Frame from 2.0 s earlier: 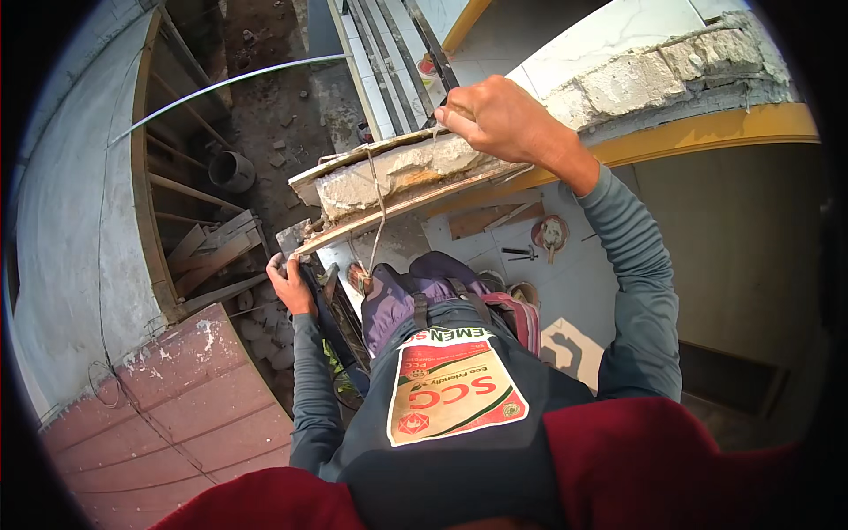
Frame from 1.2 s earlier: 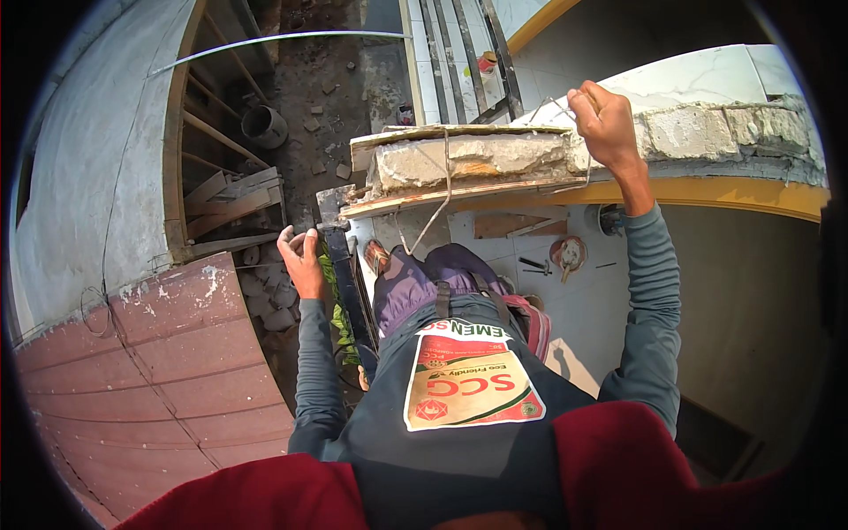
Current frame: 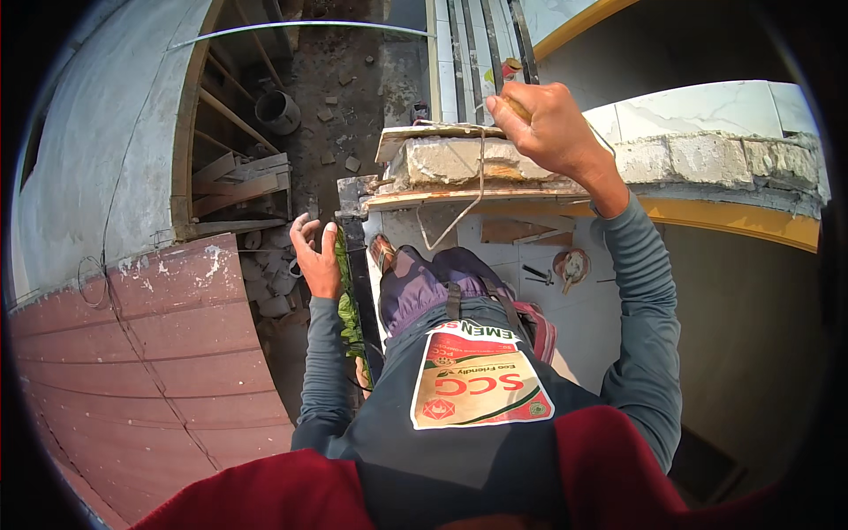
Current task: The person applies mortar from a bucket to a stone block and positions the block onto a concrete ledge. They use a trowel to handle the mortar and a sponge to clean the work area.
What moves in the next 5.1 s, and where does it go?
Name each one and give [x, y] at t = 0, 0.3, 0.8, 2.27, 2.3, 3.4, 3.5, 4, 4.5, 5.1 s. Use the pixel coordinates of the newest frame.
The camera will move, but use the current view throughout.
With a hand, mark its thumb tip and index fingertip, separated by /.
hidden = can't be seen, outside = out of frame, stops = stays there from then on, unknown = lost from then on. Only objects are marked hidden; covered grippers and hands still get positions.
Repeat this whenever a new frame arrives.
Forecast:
yellow sponge: [517, 107] [646, 118] [637, 121] [651, 220] [652, 230] [555, 336] [543, 335] [512, 332] [511, 327] [527, 325]
left hand: [329, 225]/[306, 215] [312, 223]/[292, 212] [327, 215]/[304, 203] [381, 181]/[373, 156] [379, 183]/[371, 158] [494, 295]/[483, 265] [484, 325]/[471, 293] [420, 355]/[404, 334] [405, 372]/[390, 355] [409, 382]/[394, 364]
right hand: [490, 105]/[514, 118] [630, 104]/[635, 122] [611, 97]/[608, 113] [661, 245]/[660, 190] [656, 256]/[655, 199] [559, 333]/[555, 330] [549, 332]/[544, 329] [515, 330]/[510, 332] [509, 327]/[510, 331] [523, 333]/[528, 331]

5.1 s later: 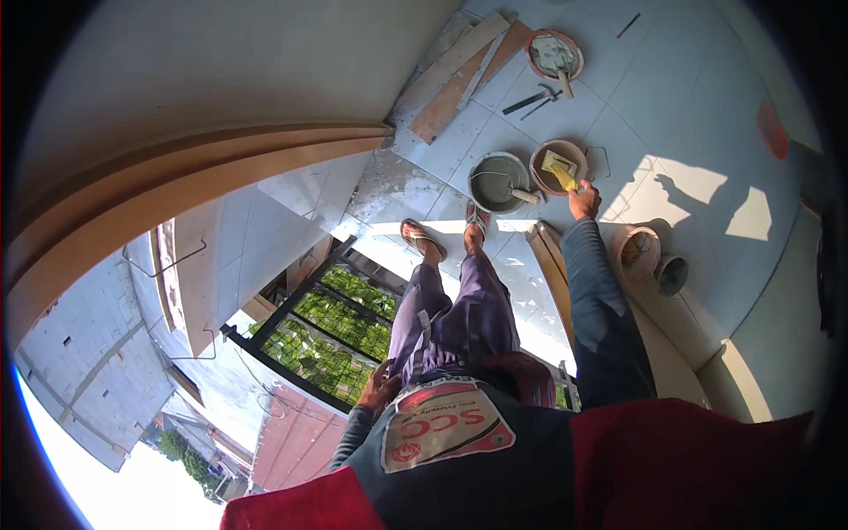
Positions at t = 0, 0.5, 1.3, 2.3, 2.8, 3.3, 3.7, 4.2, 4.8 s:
left hand: [399, 377]/[392, 361] [375, 340]/[353, 319] [226, 229]/[194, 209] [187, 337]/[146, 319] [208, 335]/[189, 323] [215, 339]/[215, 326] [230, 322]/[222, 311] [191, 354]/[184, 348] [255, 331]/[243, 308]
right hand: [570, 189]/[579, 178] [558, 189]/[565, 181] [552, 227]/[560, 220] [560, 225]/[563, 217] [538, 190]/[542, 183] [526, 189]/[533, 180] [514, 187]/[521, 178] [534, 213]/[542, 204] [551, 243]/[552, 240]

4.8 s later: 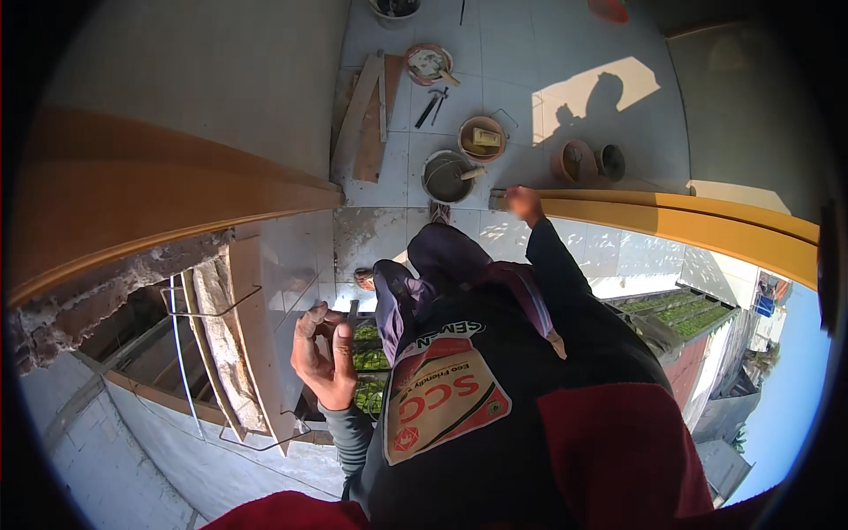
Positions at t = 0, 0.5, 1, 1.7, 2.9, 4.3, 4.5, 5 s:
pale rectangular stone block: hidden hidden hidden [514, 161] hidden [489, 111] [398, 170] [240, 475]
left hand: [343, 323]/[323, 306] [401, 279]/[388, 274] [408, 322]/[391, 324] [413, 316]/[397, 321] [426, 331]/[404, 336] [406, 306]/[378, 298] [396, 322]/[341, 302] [272, 473]/[234, 478]
right hand: [507, 193]/[506, 192] [495, 197]/[495, 197] [477, 201]/[489, 199] [509, 158]/[525, 160] [470, 161]/[484, 141] [497, 118]/[484, 106] [429, 195]/[393, 153] [268, 509]/[194, 474]

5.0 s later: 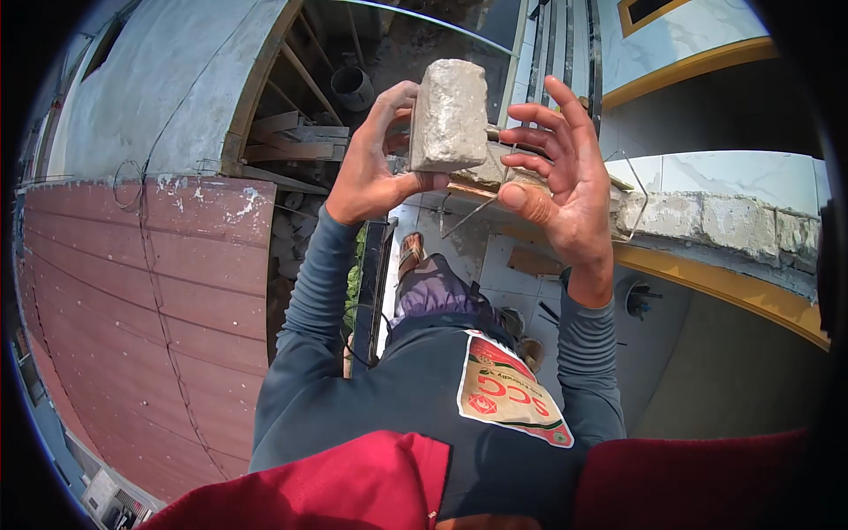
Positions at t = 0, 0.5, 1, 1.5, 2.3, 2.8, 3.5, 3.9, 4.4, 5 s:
pale rectangular stone block: [449, 115] [425, 143] [432, 154] [431, 156] [429, 162] [426, 173] [426, 178] [423, 165] [426, 177] [430, 163]
left hand: [453, 183]/[427, 89] [404, 172]/[406, 115] [410, 164]/[416, 143] [413, 167]/[418, 147] [413, 173]/[417, 152] [410, 180]/[412, 156] [409, 184]/[412, 159] [406, 185]/[408, 160] [408, 183]/[411, 159] [412, 174]/[415, 149]
right hand: [501, 202]/[549, 83] [428, 141]/[446, 112] [426, 150]/[444, 126] [411, 155]/[440, 125] [418, 155]/[438, 135] [417, 183]/[446, 152] [415, 189]/[446, 154] [411, 186]/[442, 152] [417, 182]/[448, 155] [418, 156]/[446, 138]

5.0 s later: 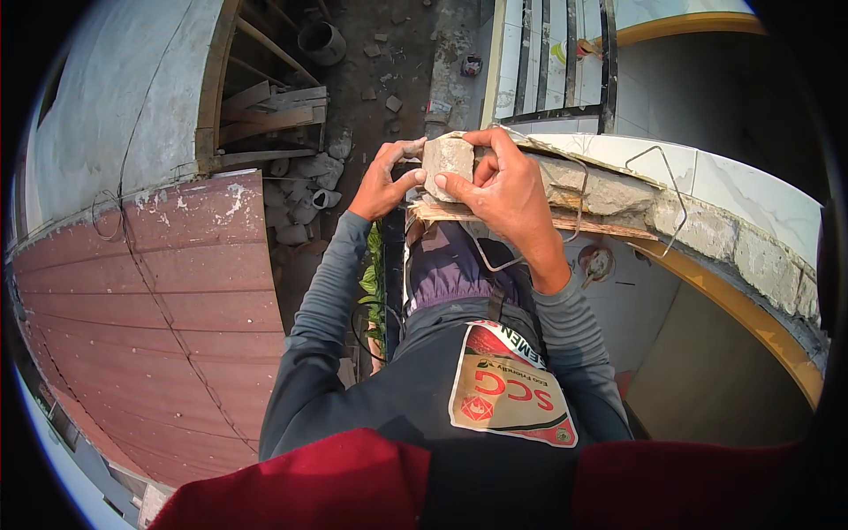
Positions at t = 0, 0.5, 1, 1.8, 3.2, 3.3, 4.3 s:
pale rectangular stone block: [448, 167] [449, 156] [448, 155] [447, 162] [427, 171] [426, 170] [451, 151]
right hand: [441, 177]/[470, 144] [441, 171]/[471, 140] [434, 164]/[468, 138] [441, 167]/[472, 147] [507, 174]/[513, 158] [504, 176]/[510, 159] [436, 171]/[457, 130]

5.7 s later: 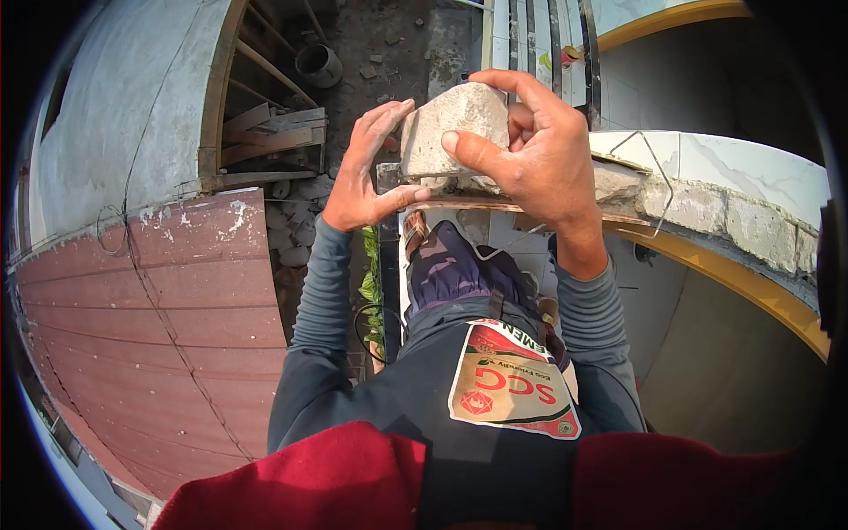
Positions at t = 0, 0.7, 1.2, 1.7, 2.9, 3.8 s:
pale rectangular stone block: [454, 130] [418, 182] [366, 132] [391, 138] [440, 134] [434, 147]
left hand: [428, 186]/[409, 104] [408, 183]/[388, 135] [412, 178]/[363, 120] [412, 171]/[381, 120] [385, 136]/[383, 119] [413, 157]/[416, 134]
right hand: [456, 137]/[478, 80] [438, 251]/[454, 178] [467, 220]/[492, 160] [430, 201]/[456, 144] [458, 156]/[482, 141] [414, 167]/[440, 124]

